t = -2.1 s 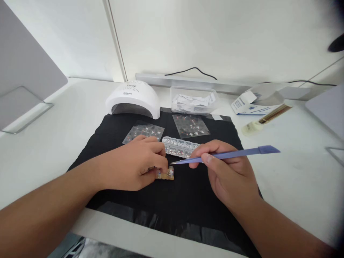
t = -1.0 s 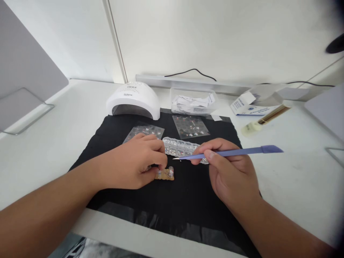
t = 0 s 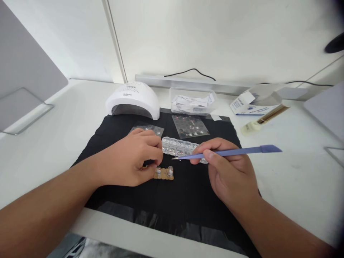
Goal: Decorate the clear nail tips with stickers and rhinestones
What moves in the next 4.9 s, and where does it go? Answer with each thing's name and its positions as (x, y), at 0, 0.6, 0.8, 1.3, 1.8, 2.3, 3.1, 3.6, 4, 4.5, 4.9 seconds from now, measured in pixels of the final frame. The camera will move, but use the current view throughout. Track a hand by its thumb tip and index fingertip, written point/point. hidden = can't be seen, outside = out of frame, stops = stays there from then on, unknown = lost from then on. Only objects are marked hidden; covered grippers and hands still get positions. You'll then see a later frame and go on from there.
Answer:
blue-purple tweezers: (230, 152) (230, 154) (230, 154) (229, 168) (221, 163) (225, 168) (220, 172) (219, 185) hidden hidden hidden
small white wipe: (216, 118) (216, 118) (216, 118) (216, 118) (216, 118) (216, 118) (216, 118) (216, 118) (216, 118) (226, 115) (236, 113)
left hand: (153, 163)/(154, 169) (149, 148)/(149, 152) (149, 148)/(149, 152) (143, 134)/(144, 137) (143, 131)/(144, 133) (144, 133)/(146, 135) (144, 133)/(146, 135) (145, 132)/(143, 135) (171, 135)/(174, 138) (216, 116)/(216, 117) (229, 109)/(225, 114)
right hand: (202, 149)/(199, 154) (200, 150)/(199, 154) (201, 151)/(199, 154) (198, 152)/(191, 151) (200, 148)/(191, 146) (200, 150)/(194, 149) (196, 154)/(188, 153) (194, 159)/(185, 161) (281, 138)/(285, 120) unknown

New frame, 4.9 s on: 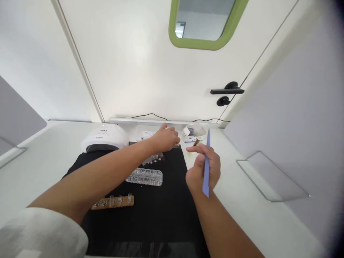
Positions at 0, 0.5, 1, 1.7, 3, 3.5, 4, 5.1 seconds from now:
blue-purple tweezers: (207, 165) (173, 172) (172, 175) stops
small white wipe: (177, 145) (122, 189) (127, 197) (130, 200) (131, 201) (119, 192) (122, 198) (120, 199)
left hand: (172, 143)/(172, 146) (122, 187)/(127, 189) (123, 195)/(128, 195) (128, 199)/(131, 200) (129, 196)/(132, 199) (116, 189)/(121, 194) (118, 198)/(123, 202) (119, 196)/(124, 198)
right hand: (200, 153)/(196, 143) (176, 169)/(168, 170) (148, 219)/(141, 205) (129, 236)/(125, 200) (128, 239)/(126, 200) (133, 240)/(130, 204) (123, 254)/(124, 216) (116, 243)/(121, 202)

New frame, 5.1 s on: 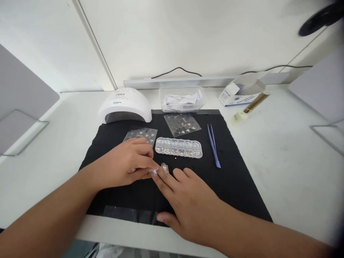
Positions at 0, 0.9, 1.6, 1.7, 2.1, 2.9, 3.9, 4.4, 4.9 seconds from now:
small white wipe: (154, 172) (140, 155) (137, 162) (137, 164) (136, 164) (137, 164) (134, 166) (134, 166) (138, 157)
left hand: (154, 170)/(159, 171) (138, 152)/(141, 157) (134, 159)/(137, 165) (134, 160)/(137, 166) (133, 163)/(134, 167) (137, 163)/(135, 166) (130, 165)/(135, 166) (131, 164)/(134, 166) (133, 155)/(134, 160)
right hand: (156, 214)/(153, 175) (161, 217)/(156, 178) (173, 227)/(166, 220) (173, 225)/(166, 219) (174, 220)/(168, 220) (175, 218)/(170, 217) stops

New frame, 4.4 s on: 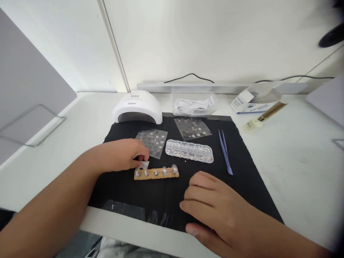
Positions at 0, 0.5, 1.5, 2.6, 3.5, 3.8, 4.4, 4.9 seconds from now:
small white wipe: (144, 165) (148, 156) (145, 147) (144, 146) hidden hidden hidden hidden
clear nail tip: (144, 163) (144, 163) (144, 163) (144, 166) (152, 158) (157, 161) (168, 159) (172, 158)
left hand: (141, 163)/(144, 165) (144, 154)/(145, 159) (136, 164)/(141, 162) (135, 166)/(136, 165) (142, 159)/(147, 163) (148, 159)/(157, 160) (163, 160)/(169, 158) (148, 146)/(149, 140)
right hand: (190, 218)/(183, 217) (190, 218)/(184, 218) (191, 212)/(183, 215) (191, 214)/(186, 218) (191, 212)/(183, 214) (194, 192)/(186, 188) (174, 160)/(170, 164) (181, 155)/(179, 164)

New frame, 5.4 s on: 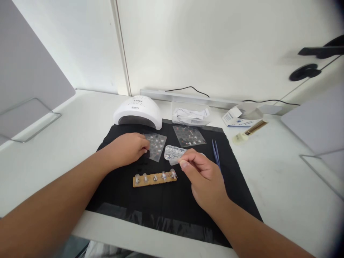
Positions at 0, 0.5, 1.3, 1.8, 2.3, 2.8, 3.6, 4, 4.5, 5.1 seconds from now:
small white wipe: hidden hidden (173, 161) (181, 162) (179, 161) (179, 161) (179, 163) stops
left hand: (146, 148)/(147, 151) (172, 161)/(177, 163) (175, 162)/(174, 162) (174, 166)/(184, 165) (173, 164)/(179, 165) (173, 164)/(179, 165) (174, 165)/(178, 166) (174, 165)/(179, 166) stops

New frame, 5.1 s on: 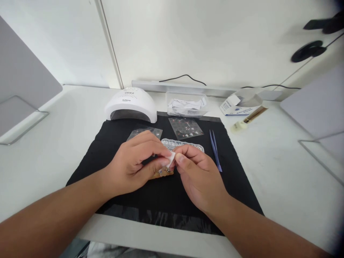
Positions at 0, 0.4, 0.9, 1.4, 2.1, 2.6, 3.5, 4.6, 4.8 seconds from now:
clear nail tip: hidden hidden hidden (169, 162) (170, 162) (170, 163) (169, 164) (173, 169) hidden
left hand: (169, 160)/(174, 160) (169, 158)/(171, 156) (168, 158)/(171, 158) (164, 155)/(169, 156) (167, 157)/(169, 157) (167, 157)/(170, 157) (168, 158)/(170, 161) (166, 165)/(173, 168) (166, 168)/(177, 167)
right hand: (175, 153)/(173, 162) (168, 162)/(168, 159) (172, 163)/(167, 161) (175, 164)/(168, 164) (175, 165)/(169, 166) (176, 166)/(170, 167) (174, 168)/(171, 169) (176, 173)/(175, 173) (178, 175)/(177, 174)

